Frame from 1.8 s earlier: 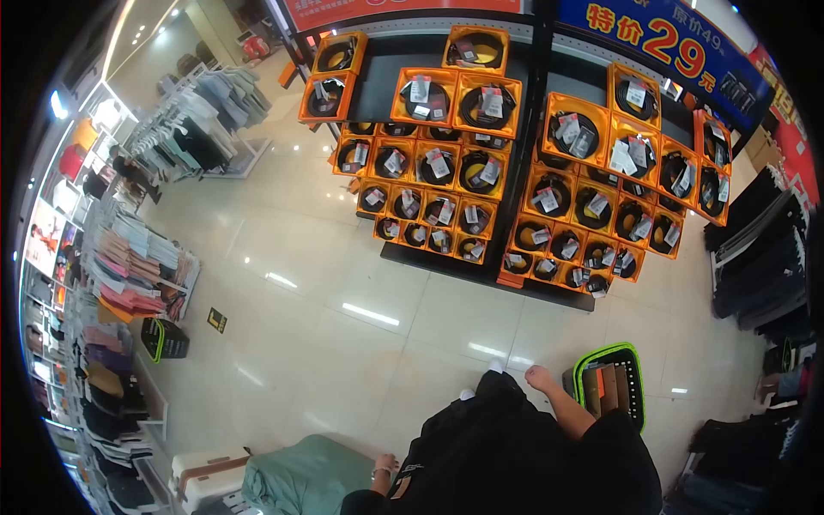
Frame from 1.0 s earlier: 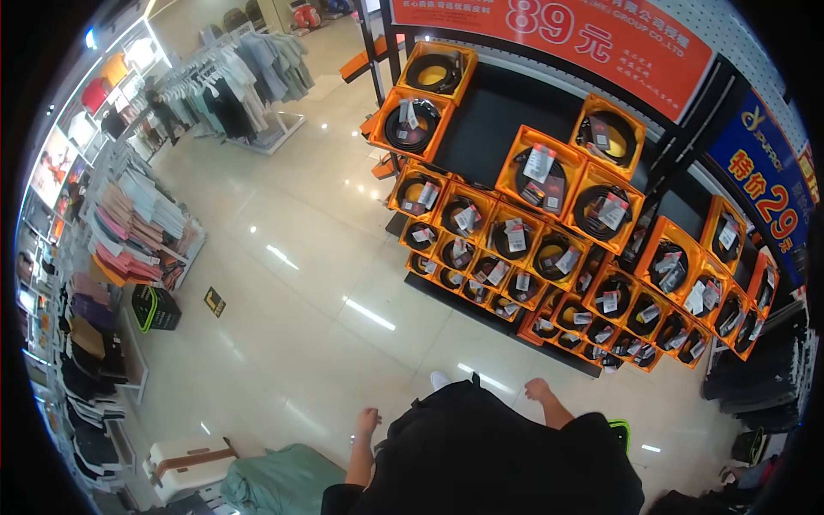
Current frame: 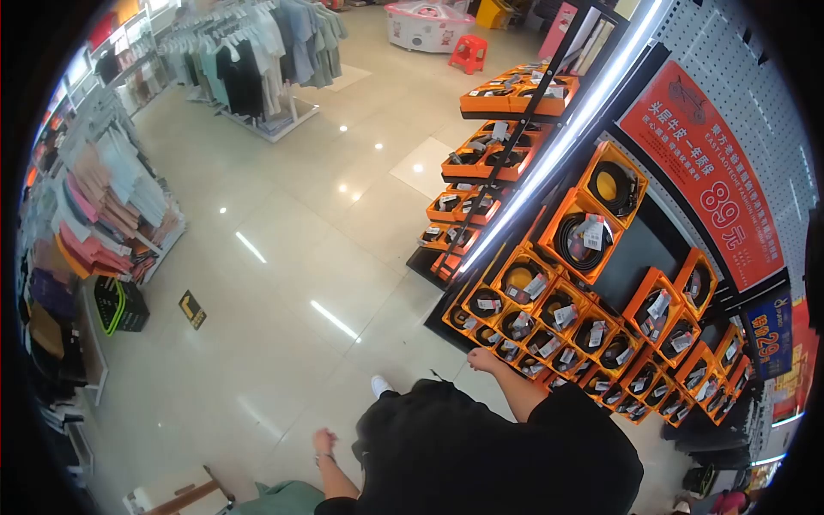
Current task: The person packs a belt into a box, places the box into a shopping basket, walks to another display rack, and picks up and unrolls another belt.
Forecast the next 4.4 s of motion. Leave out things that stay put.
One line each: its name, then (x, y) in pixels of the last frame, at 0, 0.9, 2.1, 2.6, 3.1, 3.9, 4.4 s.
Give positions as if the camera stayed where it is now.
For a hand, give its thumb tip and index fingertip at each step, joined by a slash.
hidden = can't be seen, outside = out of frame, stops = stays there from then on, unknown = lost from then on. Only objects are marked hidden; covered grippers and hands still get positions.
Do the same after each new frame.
coiled black leather belt: hidden (521, 75) (521, 75) (521, 75) (521, 75) (520, 75) (518, 56)
left hand: (325, 428)/(330, 429) (289, 340)/(291, 344) (315, 144)/(316, 150) (372, 115)/(371, 119) (463, 75)/(467, 77) (530, 74)/(535, 72) (524, 57)/(528, 49)
right hand: (468, 358)/(468, 361) (392, 275)/(394, 281) (399, 160)/(400, 166) (426, 162)/(429, 165) (416, 186)/(420, 190) (356, 124)/(354, 124) (366, 122)/(366, 123)

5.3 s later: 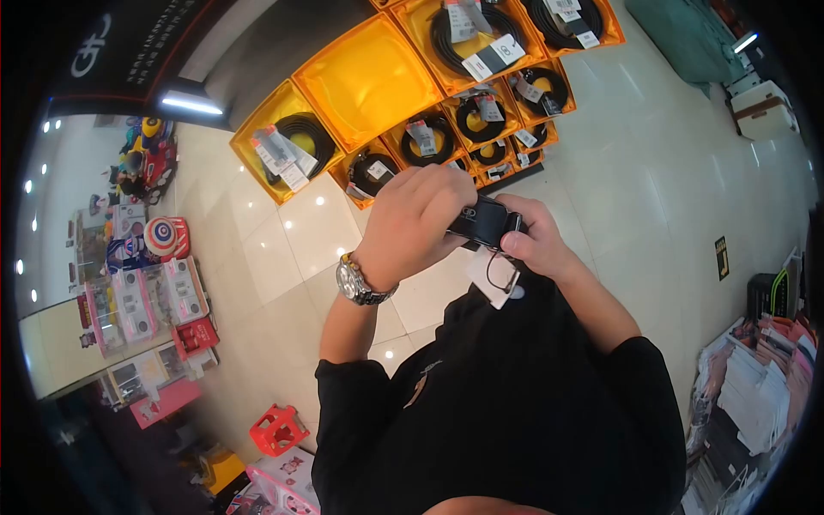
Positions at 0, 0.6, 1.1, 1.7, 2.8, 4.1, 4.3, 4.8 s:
coiled black leather belt: (485, 221) (496, 220) (496, 238) (487, 235) (449, 283) (461, 320) stops
left hand: (462, 224)/(468, 197) (487, 223)/(487, 201) (490, 244)/(491, 212) (487, 266)/(476, 200) (459, 332)/(420, 256) (480, 359)/(430, 312) (483, 359)/(434, 312) (485, 359)/(433, 305)
right hand: (496, 243)/(484, 228) (521, 255)/(513, 230) (512, 261)/(511, 230) (495, 248)/(493, 199) (474, 284)/(458, 255) (480, 306)/(462, 297) (483, 305)/(467, 293) (482, 305)/(468, 292)

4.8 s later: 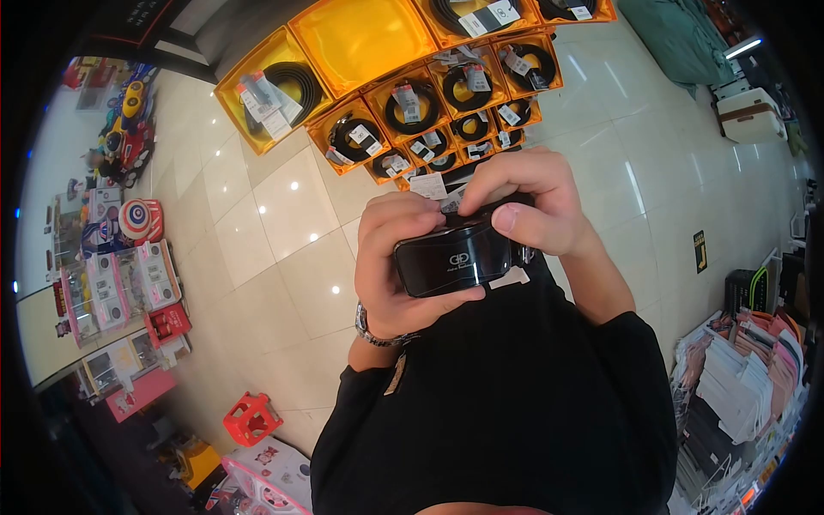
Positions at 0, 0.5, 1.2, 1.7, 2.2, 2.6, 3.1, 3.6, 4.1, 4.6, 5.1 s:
coiled black leather belt: (458, 251) (452, 250) (446, 239) (417, 237) (417, 238) (508, 179) (640, 132) (703, 134) (704, 63) (681, 7) hidden
left hand: (488, 292)/(432, 217) (480, 289)/(428, 216) (469, 273)/(423, 207) (441, 263)/(403, 213) (425, 259)/(392, 223) (504, 215)/(475, 170) (636, 161)/(627, 116) (696, 144)/(695, 116) (697, 67)/(694, 51) (678, 11)/outside unknown
right hand: (487, 219)/(470, 207) (479, 216)/(464, 206) (472, 207)/(459, 198) (419, 210)/(423, 204) (411, 206)/(403, 200) (553, 184)/(507, 137) (650, 150)/(647, 125) (706, 151)/(707, 136) (711, 76)/(708, 63) (688, 13)/(686, 8) unknown

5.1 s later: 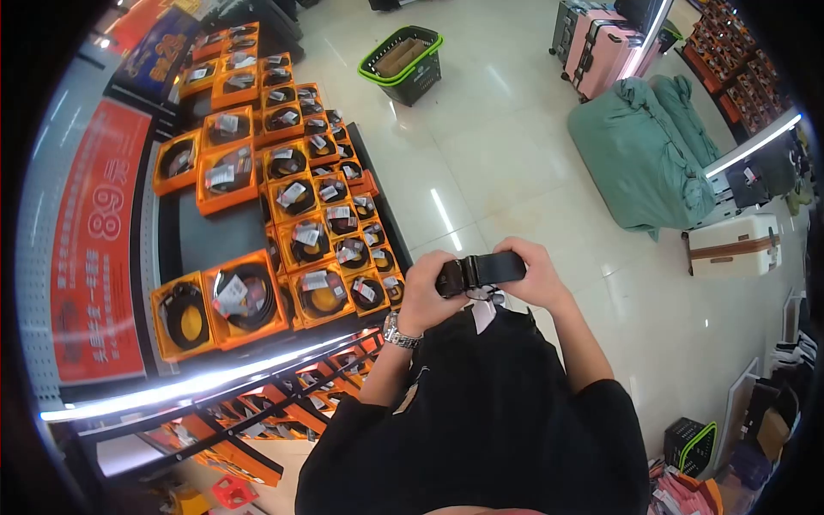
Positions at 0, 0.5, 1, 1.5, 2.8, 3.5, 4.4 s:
coiled black leather belt: (480, 273) (467, 130) (437, 22) outside (380, 34) (479, 34) (504, 31)
left hand: (464, 289)/(452, 263) (459, 150)/(446, 126) (433, 34)/(422, 18) outside (381, 32)/(373, 39) (480, 27)/(483, 33) (505, 25)/(508, 28)
right hand: (494, 281)/(495, 258) (478, 132)/(477, 117) (446, 23)/(443, 16) outside (409, 4)/(410, 7) (424, 39)/(427, 36) (395, 46)/(389, 45)

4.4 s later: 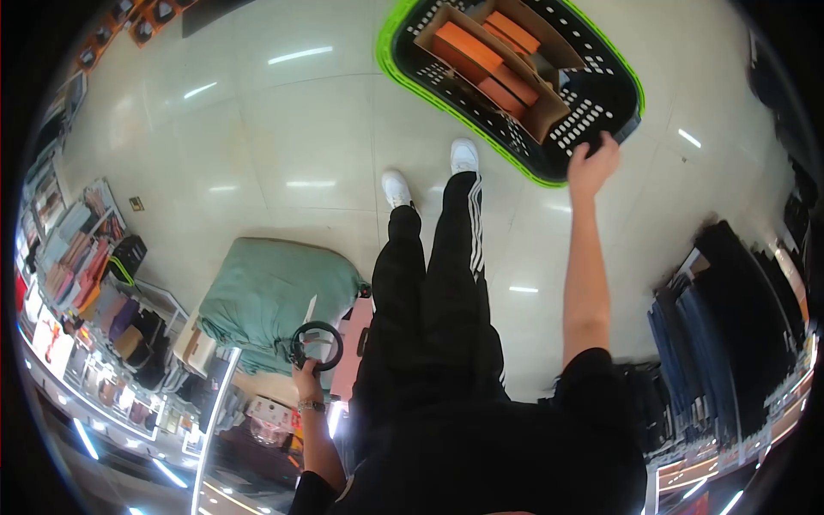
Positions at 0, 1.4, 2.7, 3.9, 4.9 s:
coiled black leather belt: (317, 346) (282, 342) (333, 344) (184, 291) (131, 268)
black shopping basket with green handle: (512, 80) (458, 62) (163, 92) (77, 158) (71, 152)
left hand: (313, 361)/(307, 357) (283, 355)/(279, 354) (338, 351)/(337, 349) (187, 301)/(189, 300) (133, 275)/(135, 276)
right hand: (569, 143)/(588, 136) (756, 278)/(755, 271) (358, 19)/(350, 16) (83, 198)/(87, 191) unknown

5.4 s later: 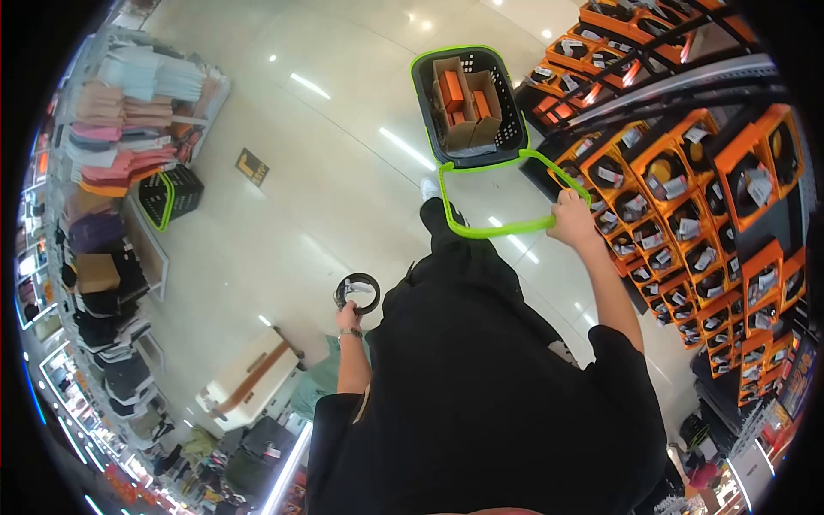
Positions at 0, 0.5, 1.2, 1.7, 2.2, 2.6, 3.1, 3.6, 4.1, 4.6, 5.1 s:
coiled black leather belt: (358, 294) (313, 212) (315, 16) outside outside (379, 6) (368, 10) outside outside outside outside
black shopping basket with green handle: (469, 108) (450, 46) outside outside outside outside (455, 14) stops
left hand: (353, 302)/(351, 302) (309, 222)/(307, 222) (302, 18)/(305, 10) outside outside (371, 3)/(368, 2) (361, 6)/(356, 6) outside outside outside outside
right hand: (555, 229)/(562, 218) (499, 96)/(508, 99) (428, 10)/(437, 15) outside outside outside outside outside outside outside outside

